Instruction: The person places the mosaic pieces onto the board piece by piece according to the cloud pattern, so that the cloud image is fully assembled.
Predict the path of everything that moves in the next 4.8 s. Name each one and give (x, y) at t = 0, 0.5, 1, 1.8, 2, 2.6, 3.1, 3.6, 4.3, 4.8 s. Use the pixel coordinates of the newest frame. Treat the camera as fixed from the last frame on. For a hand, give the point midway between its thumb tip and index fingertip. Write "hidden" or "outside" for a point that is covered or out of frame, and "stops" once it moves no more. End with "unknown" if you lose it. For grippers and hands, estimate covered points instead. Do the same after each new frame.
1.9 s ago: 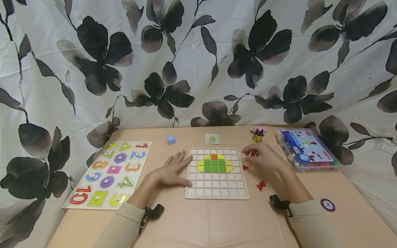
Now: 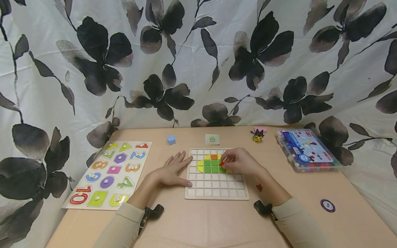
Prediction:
red triangle mosaic piece: (221, 164) (208, 174) (207, 177) stops
red triangle mosaic piece: (259, 187) (259, 187) (259, 187) (259, 187) (259, 187) (259, 187) (259, 187) (256, 183) (248, 171) (239, 164)
right hand: (220, 166) (208, 175) (206, 179) (211, 169) (217, 166) (248, 179) (257, 187) (254, 183) (248, 172) (238, 165)

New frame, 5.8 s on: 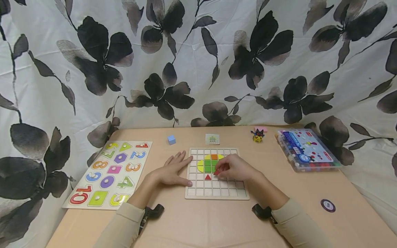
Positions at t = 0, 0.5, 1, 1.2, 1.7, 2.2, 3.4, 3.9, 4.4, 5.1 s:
red triangle mosaic piece: (262, 181) (262, 181) (262, 181) (262, 181) (262, 181) (262, 181) (258, 176) (250, 171) (239, 162) (223, 171)
right hand: (215, 176) (214, 180) (215, 176) (219, 170) (235, 159) (251, 163) (257, 178) (251, 171) (239, 163) (223, 173)

